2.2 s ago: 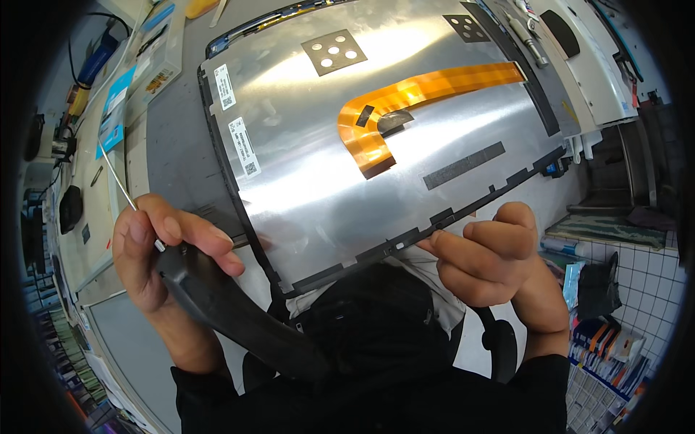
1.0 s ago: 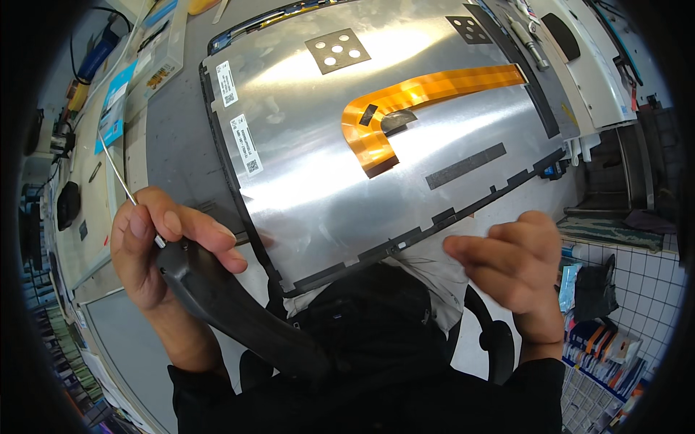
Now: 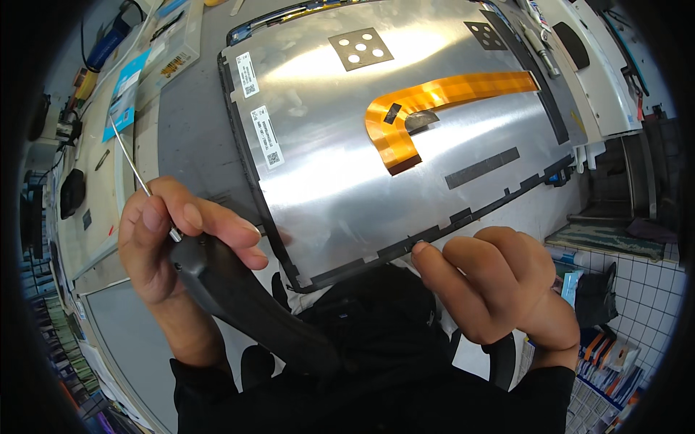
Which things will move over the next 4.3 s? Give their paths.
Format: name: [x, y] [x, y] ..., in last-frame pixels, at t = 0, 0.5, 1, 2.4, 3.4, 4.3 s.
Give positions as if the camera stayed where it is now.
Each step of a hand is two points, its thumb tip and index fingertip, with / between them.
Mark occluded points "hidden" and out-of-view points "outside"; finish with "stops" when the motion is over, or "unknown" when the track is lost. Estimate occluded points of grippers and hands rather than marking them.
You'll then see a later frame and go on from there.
right hand: [435, 262]/[416, 247] [441, 260]/[431, 241] [422, 253]/[431, 241] [445, 259]/[410, 242] [433, 255]/[430, 236] [450, 269]/[447, 268]

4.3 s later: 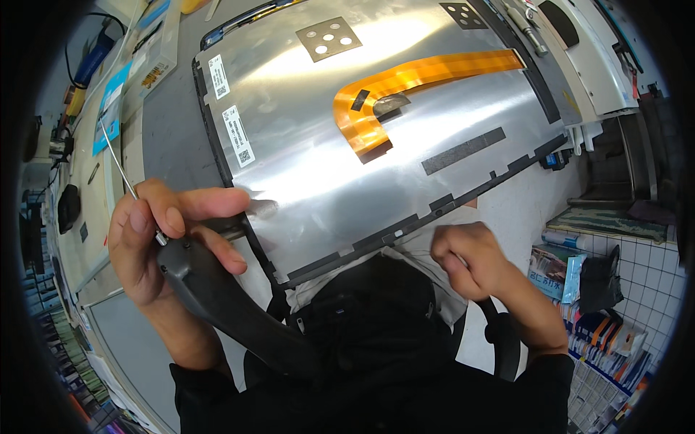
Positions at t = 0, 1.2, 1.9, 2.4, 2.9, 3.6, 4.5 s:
black electric glue remover tool with metal rod: [199, 280] [192, 282] [189, 282] [188, 281] [191, 282] [379, 390] [458, 371]
left hand: [123, 204]/[168, 233] [117, 207]/[147, 226] [114, 205]/[145, 224] [113, 211]/[144, 226] [115, 211]/[146, 227] [323, 432]/[398, 410] [420, 380]/[439, 398]
right hand: [443, 260]/[439, 259] [418, 164]/[421, 152] [441, 267]/[447, 255] [501, 271]/[511, 258] [456, 282]/[456, 256] [374, 417]/[352, 343] [455, 393]/[428, 355]

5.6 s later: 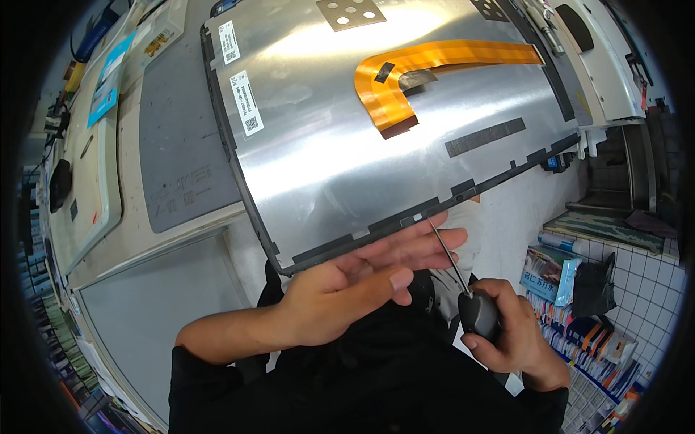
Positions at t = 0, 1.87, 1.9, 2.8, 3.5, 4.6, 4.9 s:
silver-backed display panel with orange flex cable: [396, 95] [391, 94] [391, 94] [394, 94] [404, 93] [411, 92] [417, 92]
left hand: [408, 272]/[430, 207] [401, 280]/[429, 207] [401, 280]/[428, 207] [404, 272]/[431, 204] [381, 249]/[412, 218] [369, 266]/[404, 256] [364, 266]/[386, 232]

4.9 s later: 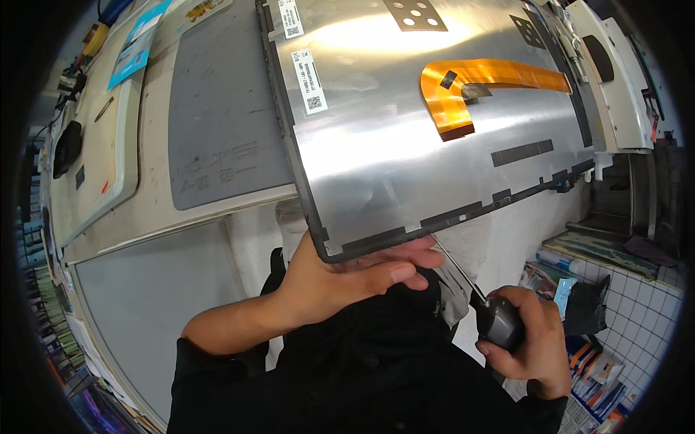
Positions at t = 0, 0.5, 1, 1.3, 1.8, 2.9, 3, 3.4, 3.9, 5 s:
black electric glue remover tool with metal rod: [500, 322] [495, 322] [490, 326] [497, 323] [495, 321] [488, 326] [490, 325] [489, 323] [486, 323] [485, 330]
left hand: [402, 263]/[423, 231] [403, 263]/[428, 225] [402, 261]/[427, 223] [404, 263]/[428, 223] [408, 262]/[431, 227] [407, 255]/[428, 223] [407, 253]/[430, 224] [412, 250]/[431, 227] [411, 250]/[432, 225] [407, 256]/[435, 225]
right hand: [473, 346]/[499, 298] [472, 346]/[493, 296] [468, 348]/[486, 302] [471, 348]/[493, 297] [471, 344]/[493, 295] [464, 347]/[483, 302] [465, 346]/[486, 301] [467, 344]/[487, 298] [464, 344]/[484, 300] [470, 356]/[486, 308]

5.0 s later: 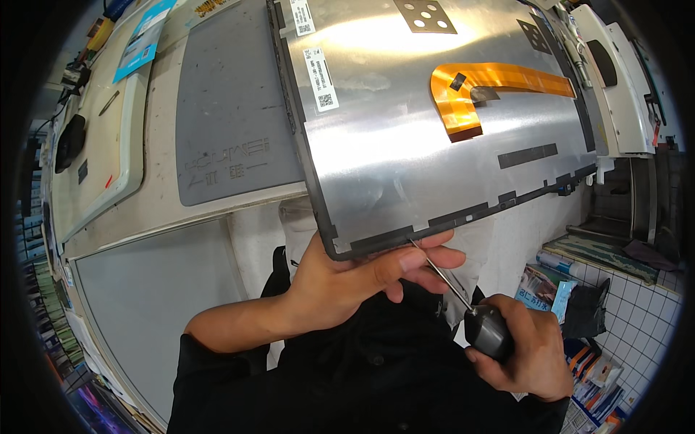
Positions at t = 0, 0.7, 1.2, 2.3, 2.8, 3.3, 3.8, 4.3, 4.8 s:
black electric glue remover tool with metal rod: [488, 330] [484, 331] [500, 326] [490, 321] [532, 271] [539, 238] [546, 231] [544, 240] [575, 197]
silver-backed display panel with orange flex cable: [464, 103] [465, 102] [466, 100] [466, 100] [466, 100] [453, 101] [454, 99] [462, 100] [469, 84]
left hand: [415, 255]/[441, 225] [411, 265]/[437, 221] [392, 294]/[411, 292] [399, 232]/[441, 252] [378, 258]/[421, 268] [312, 266]/[334, 244] [298, 210]/[337, 207] [307, 225]/[342, 213] [370, 240]/[394, 219]
right hand: [473, 356]/[489, 308] [468, 357]/[484, 309] [466, 346]/[496, 301] [469, 340]/[490, 299] [498, 301]/[518, 241] [517, 264]/[525, 203] [523, 261]/[527, 203] [513, 266]/[535, 205] [557, 223]/[561, 172]

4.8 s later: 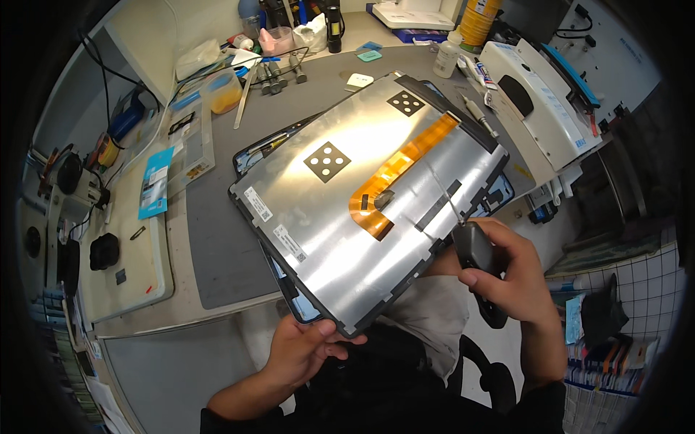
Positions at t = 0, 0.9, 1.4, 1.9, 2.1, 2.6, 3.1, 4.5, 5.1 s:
black electric glue remover tool with metal rod: [478, 252] [501, 338] [497, 342] [495, 344] [494, 345] [493, 345] [492, 348] [490, 351] [488, 353]
left hand: [322, 322]/[342, 306] [409, 334]/[419, 288] stops
right hand: [460, 279]/[463, 236] [485, 360]/[495, 311] [484, 362]/[492, 319] [482, 362]/[490, 321] [482, 363]/[490, 322] [479, 364]/[488, 324] [479, 368]/[487, 327] [477, 371]/[483, 329] [477, 371]/[482, 330]

